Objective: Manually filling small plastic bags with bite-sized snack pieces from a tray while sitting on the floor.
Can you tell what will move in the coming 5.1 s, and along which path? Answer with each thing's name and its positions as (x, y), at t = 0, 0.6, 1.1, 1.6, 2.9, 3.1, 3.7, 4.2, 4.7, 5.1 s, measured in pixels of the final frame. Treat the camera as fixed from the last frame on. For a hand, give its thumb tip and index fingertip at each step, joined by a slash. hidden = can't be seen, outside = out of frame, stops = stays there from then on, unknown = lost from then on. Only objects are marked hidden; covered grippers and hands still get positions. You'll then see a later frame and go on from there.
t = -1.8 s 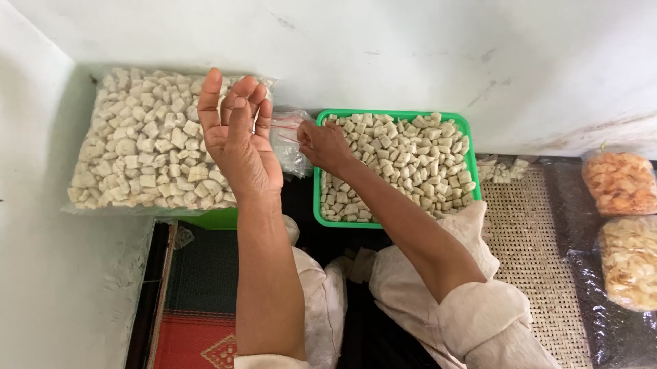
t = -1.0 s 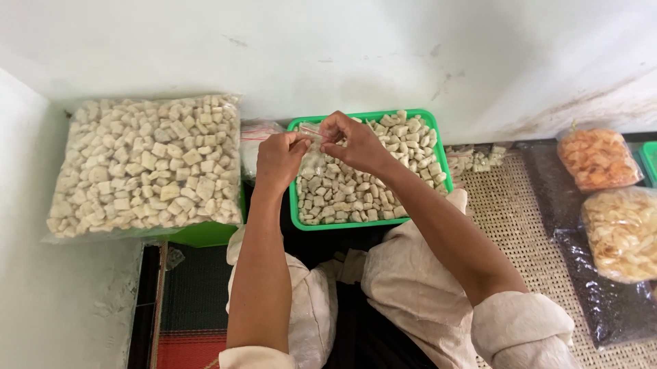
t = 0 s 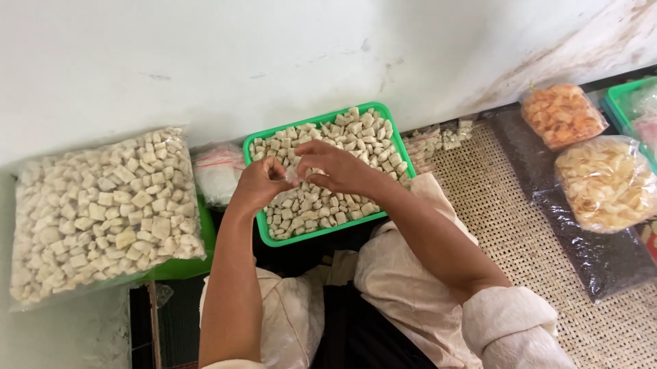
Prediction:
small clear zip bag with red stripe: (293, 174) (307, 171) (304, 170) (278, 150) (300, 161) (308, 163) (316, 168) (315, 181) (319, 169) (319, 160)
beige snack cube: hidden hidden hidden hidden (346, 135) (346, 134) (314, 153) hidden hidden hidden
left hand: (295, 183)/(284, 180) (310, 168)/(310, 159) (289, 161)/(285, 165) (264, 154)/(258, 155) (286, 164)/(282, 164) (295, 165)/(291, 166) (304, 174)/(302, 172) (308, 174)/(305, 172) (305, 170)/(304, 171) (302, 163)/(302, 163)
right hand: (309, 179)/(304, 177) (318, 168)/(325, 164) (320, 164)/(312, 155) (393, 198)/(390, 189) (350, 139)/(352, 127) (352, 139)/(351, 128) (325, 153)/(321, 145) (319, 166)/(311, 162) (329, 155)/(322, 145) (325, 178)/(329, 163)

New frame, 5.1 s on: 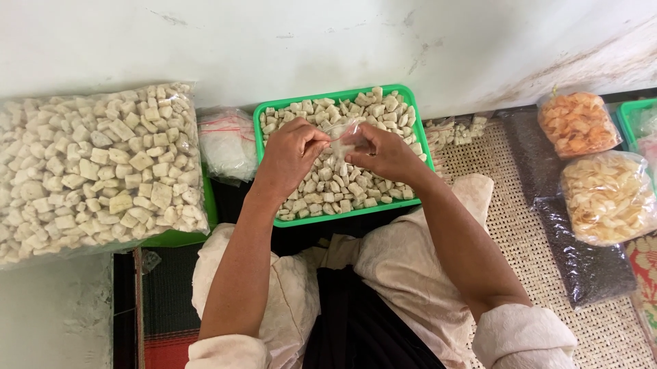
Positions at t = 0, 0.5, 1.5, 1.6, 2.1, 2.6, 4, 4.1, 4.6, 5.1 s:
small clear zip bag with red stripe: (343, 141) (342, 143) (336, 139) (335, 139) (345, 162) (343, 166) (349, 135) (348, 135) (345, 133) (343, 138)
beige snack cube: hidden hidden hidden (378, 162) (350, 141) (340, 150) hidden hidden hidden hidden
left hand: (326, 143)/(326, 142) (326, 145)/(326, 145) (318, 139)/(315, 142) (318, 141)/(315, 144) (331, 156)/(329, 155) (330, 159)/(330, 157) (353, 158)/(343, 148) (350, 159)/(345, 148) (339, 153)/(336, 136) (336, 156)/(338, 138)
right hand: (347, 162)/(352, 145) (352, 156)/(348, 151) (382, 174)/(383, 166) (383, 166)/(386, 160) (356, 143)/(355, 128) (357, 149)/(346, 157) (342, 144)/(351, 88) (342, 147)/(352, 92) (348, 155)/(363, 90) (352, 153)/(356, 96)

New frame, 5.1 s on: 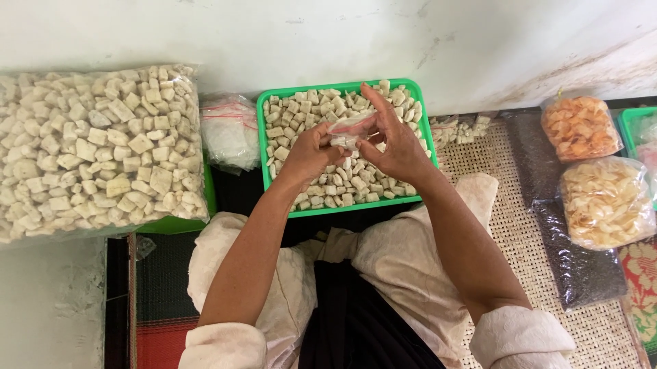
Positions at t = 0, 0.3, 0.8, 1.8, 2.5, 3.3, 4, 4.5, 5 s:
small clear zip bag with red stripe: (350, 129) (348, 129) (349, 128) (341, 124) (345, 126) (350, 133) (347, 153) (353, 153) (346, 152)
left hand: (341, 148)/(344, 129) (344, 150)/(342, 125) (343, 155)/(345, 127) (341, 141)/(336, 140) (339, 140)/(333, 121) (352, 157)/(351, 142) (339, 151)/(347, 135) (340, 139)/(346, 138) (333, 138)/(330, 142)
right hand: (358, 145)/(367, 86) (365, 140)/(374, 82) (361, 149)/(371, 86) (357, 140)/(359, 108) (352, 147)/(357, 131) (354, 137)/(356, 128) (353, 154)/(355, 149) (358, 149)/(359, 144) (359, 154)/(358, 137)

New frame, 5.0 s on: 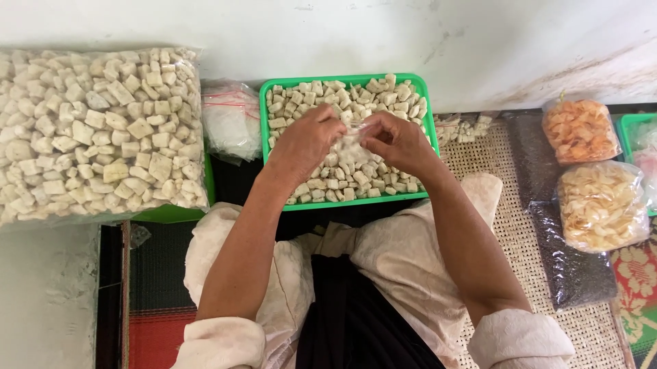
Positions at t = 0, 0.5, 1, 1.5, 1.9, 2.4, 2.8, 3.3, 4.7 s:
small clear zip bag with red stripe: (351, 146) (333, 115) (331, 114) (331, 120) (349, 134) (349, 146) (352, 140) (350, 134) (297, 92)
beige snack cube: hidden hidden hidden (360, 162) (373, 117) (352, 130) hidden hidden hidden
left hand: (339, 131)/(336, 135) (316, 115)/(314, 116) (314, 116)/(313, 116) (313, 120)/(312, 118) (332, 134)/(330, 131) (337, 137)/(339, 137) (337, 132)/(333, 132) (341, 131)/(338, 129) (278, 93)/(274, 92)
right hand: (364, 148)/(364, 131) (363, 183)/(358, 166) (372, 161)/(363, 154) (366, 168)/(360, 156) (374, 123)/(381, 108) (361, 133)/(356, 124) (373, 124)/(360, 115) (359, 149)/(367, 134) (298, 143)/(293, 128)

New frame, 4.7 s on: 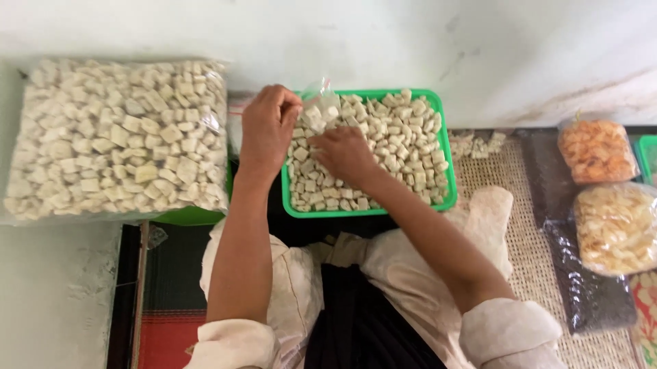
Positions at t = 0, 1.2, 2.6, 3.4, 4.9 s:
small clear zip bag with red stripe: (319, 108) (349, 123) (351, 147) (350, 148) (356, 143)
left hand: (301, 108)/(298, 107) (331, 135)/(327, 131) (348, 147)/(349, 115) (346, 163)/(343, 147) (364, 162)/(363, 123)
right hand: (315, 155)/(311, 141) (378, 123)/(388, 103) (365, 150)/(360, 141) (363, 151)/(356, 144) (375, 149)/(381, 144)

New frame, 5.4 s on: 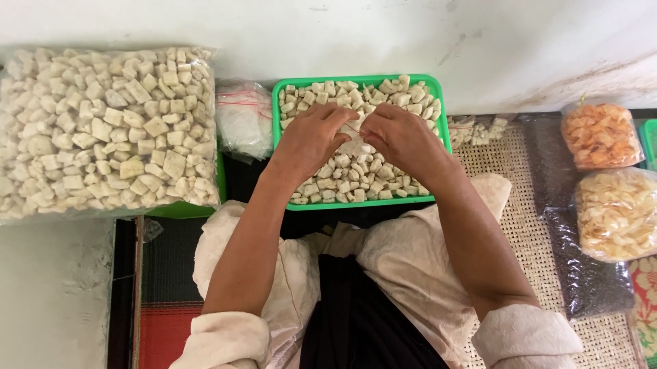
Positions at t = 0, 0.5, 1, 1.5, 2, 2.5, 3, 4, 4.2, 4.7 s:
small clear zip bag with red stripe: (354, 140) (343, 129) (332, 116) (345, 133) (353, 145) (348, 147) (349, 146) (357, 141) stops
beige snack cube: hidden hidden (392, 141) (388, 106) (354, 127) (350, 133) hidden hidden hidden hidden
left hand: (347, 134)/(352, 117) (328, 118)/(325, 121) (315, 117)/(319, 115) (325, 131)/(328, 127) (337, 136)/(338, 133) (339, 138)/(336, 133) (341, 136)/(340, 131) (355, 146)/(364, 111) (358, 142)/(373, 109) (351, 137)/(357, 125)
right hand: (366, 142)/(370, 136) (409, 127)/(402, 118) (396, 148)/(400, 142) (396, 117)/(399, 99) (365, 129)/(360, 117) (365, 133)/(359, 128) (357, 139)/(353, 121) (362, 137)/(360, 133) (368, 136)/(365, 131) (365, 135)/(364, 130)

